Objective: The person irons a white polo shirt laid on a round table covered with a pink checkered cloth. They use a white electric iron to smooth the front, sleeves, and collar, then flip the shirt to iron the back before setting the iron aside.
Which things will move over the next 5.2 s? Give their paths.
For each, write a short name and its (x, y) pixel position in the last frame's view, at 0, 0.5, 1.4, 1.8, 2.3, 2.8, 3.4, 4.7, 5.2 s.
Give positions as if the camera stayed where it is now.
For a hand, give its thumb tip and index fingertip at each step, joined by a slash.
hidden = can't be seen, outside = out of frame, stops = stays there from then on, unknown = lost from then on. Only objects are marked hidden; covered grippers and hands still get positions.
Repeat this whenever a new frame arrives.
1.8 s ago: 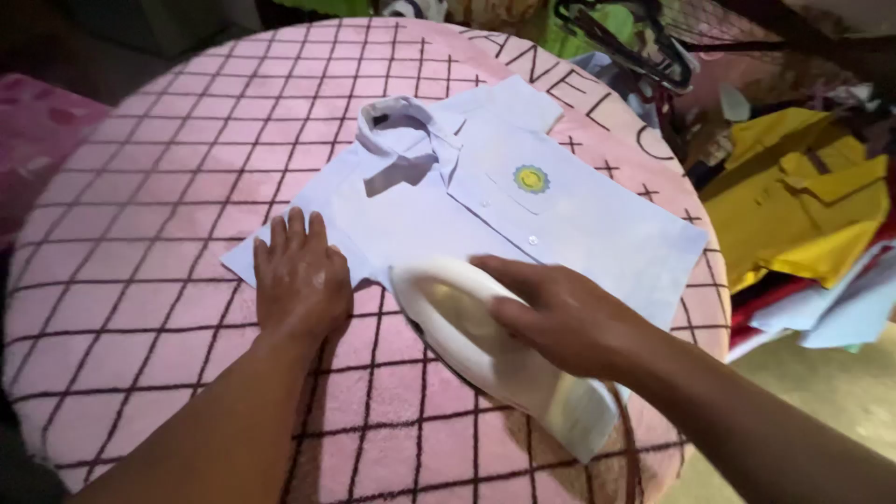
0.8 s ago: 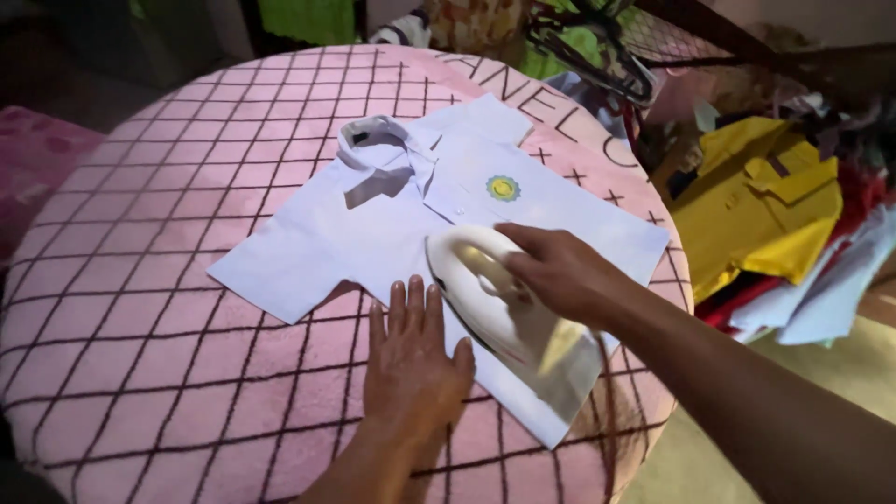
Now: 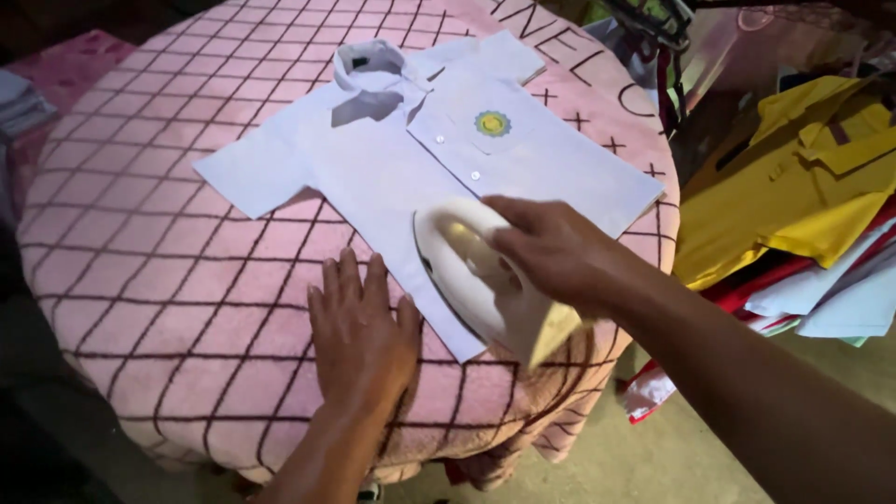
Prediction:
white electric iron: (487, 277) (483, 338) (559, 410) (626, 338) (579, 274) (563, 278) (578, 270) (631, 210) (582, 185)
left hand: (409, 297)/(372, 255) (369, 306)/(357, 260) (411, 306)/(386, 263) (529, 282)/(525, 244) (507, 272)/(528, 238) (500, 265)/(517, 233) (492, 271)/(514, 233) (554, 276)/(549, 238) (562, 278)/(556, 246)
right hand: (488, 238)/(484, 209) (480, 300)/(468, 251) (584, 377)/(559, 314) (660, 316)/(642, 285) (595, 232)/(629, 198) (584, 251)/(613, 221) (603, 238)/(613, 221) (652, 175)/(652, 150) (602, 151)/(566, 126)

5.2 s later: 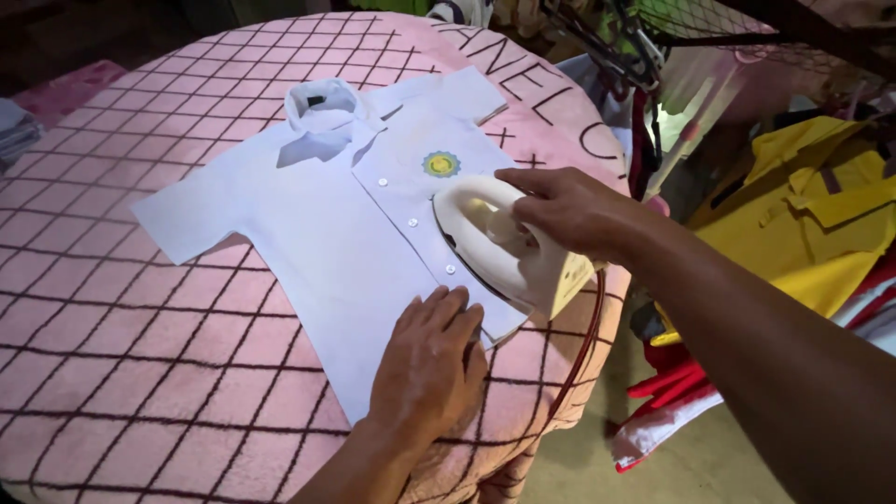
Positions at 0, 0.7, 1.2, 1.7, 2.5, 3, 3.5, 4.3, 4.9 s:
white electric iron: (507, 245) (549, 278) (515, 353) (533, 260) (521, 205) (494, 181) (490, 184) (552, 222) (486, 257)
left hand: (478, 346)/(476, 309) (478, 344)/(472, 309) (445, 323)/(452, 275) (455, 278)/(452, 239) (451, 264)/(423, 228) (453, 263)/(425, 231) (454, 262)/(428, 235) (469, 298)/(443, 265) (413, 360)/(363, 319)
right hand: (522, 212)/(496, 179) (551, 248)/(547, 208) (518, 317)/(547, 272) (539, 233)/(553, 190) (529, 189)/(484, 144) (503, 165)/(455, 129) (494, 164)/(455, 135) (566, 208)/(520, 170) (482, 217)/(455, 182)

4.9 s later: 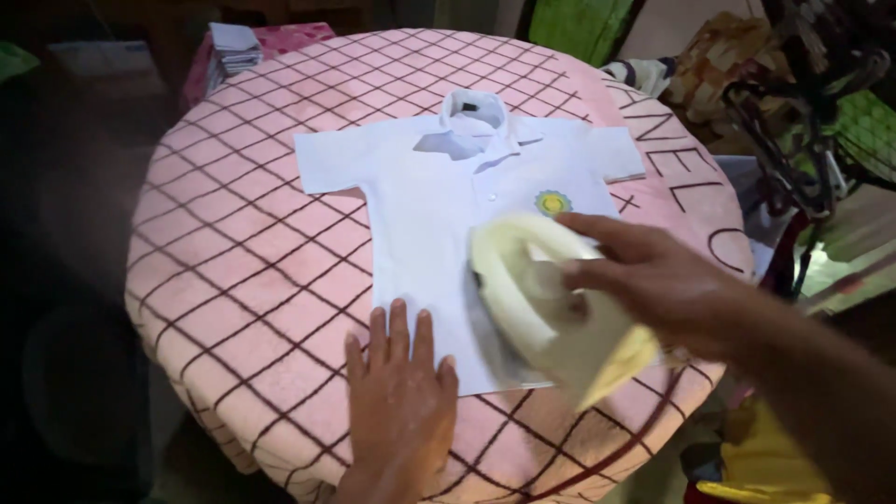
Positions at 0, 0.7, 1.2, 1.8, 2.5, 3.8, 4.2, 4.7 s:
white electric iron: (553, 305) (413, 298) (581, 347) (686, 327) (645, 255) (584, 226) (566, 208) (558, 213)
left hand: (449, 363)/(424, 309) (371, 382)/(354, 332) (510, 355)/(499, 303) (584, 364)/(582, 326) (591, 299)/(584, 254) (544, 281)/(535, 242) (533, 286)/(523, 247) (524, 285)/(516, 244)
right hand: (565, 267)/(556, 229) (410, 264)/(419, 223) (598, 328)/(601, 269) (706, 309)/(707, 270) (654, 229)/(649, 195) (592, 200)/(578, 173) (571, 179)/(562, 151) (566, 188)/(557, 162)

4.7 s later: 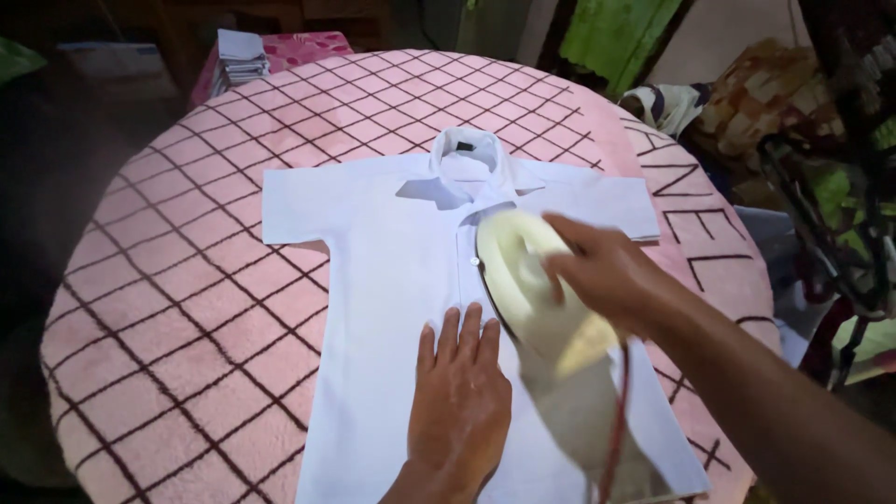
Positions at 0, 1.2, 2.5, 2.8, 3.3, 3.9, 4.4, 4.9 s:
white electric iron: (538, 287) (555, 304) (615, 261) (618, 210) (637, 214) (671, 203) (703, 218) (597, 200)
left hand: (492, 373)/(486, 321) (496, 375)/(488, 321) (547, 303)/(544, 255) (573, 288)/(557, 245) unknown
right hand: (546, 261)/(541, 222) (571, 285)/(570, 238) (620, 226)/(617, 193) (621, 172)/(617, 159) (647, 178)/(650, 161) (676, 169)/(671, 159) (706, 185)/(700, 173) (602, 170)/(589, 155)

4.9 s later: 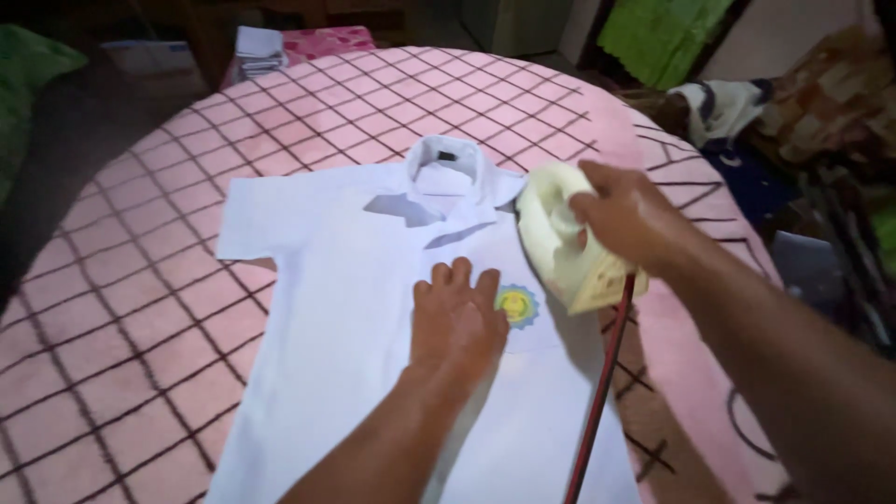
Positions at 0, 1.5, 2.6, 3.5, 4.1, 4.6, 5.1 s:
white electric iron: (571, 235) (623, 227) (670, 239) (578, 339) (568, 421) outside (554, 426)
left hand: (499, 317)/(493, 286) (496, 318)/(486, 270) (489, 314)/(487, 278) (497, 410)/(489, 349) (481, 426)/(481, 366) outside/(440, 427) outside/(443, 436)
right hand: (574, 202)/(567, 181) (613, 189)/(611, 165) (672, 199)/(677, 186) (588, 309)/(606, 267) (567, 394)/(610, 338) outside/(579, 417) (573, 426)/(607, 343)

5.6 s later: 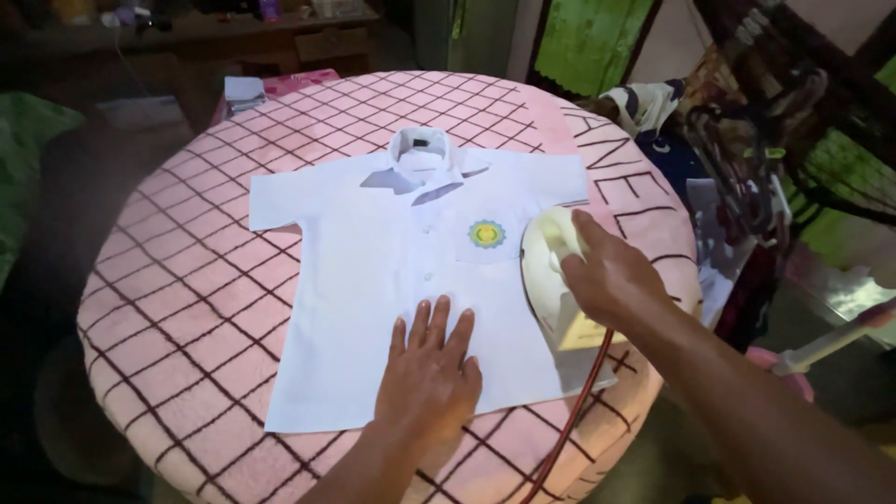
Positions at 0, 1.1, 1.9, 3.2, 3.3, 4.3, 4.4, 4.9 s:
white electric iron: (563, 277) (523, 361) (524, 348) (589, 415) (583, 411) (491, 387) (527, 391) (417, 393)
left hand: (470, 360)/(463, 311) (439, 417)/(422, 372) (440, 422)/(424, 370) (434, 420)/(413, 376) (428, 419)/(403, 374) (374, 440)/(319, 422) (378, 442)/(324, 419) (382, 450)/(306, 432)
right hand: (568, 262)/(581, 212) (553, 365)/(532, 298) (549, 344)/(511, 277) (620, 410)/(574, 336) (611, 404)/(567, 337) (521, 376)/(457, 321) (558, 387)/(501, 330) (461, 367)/(395, 323)

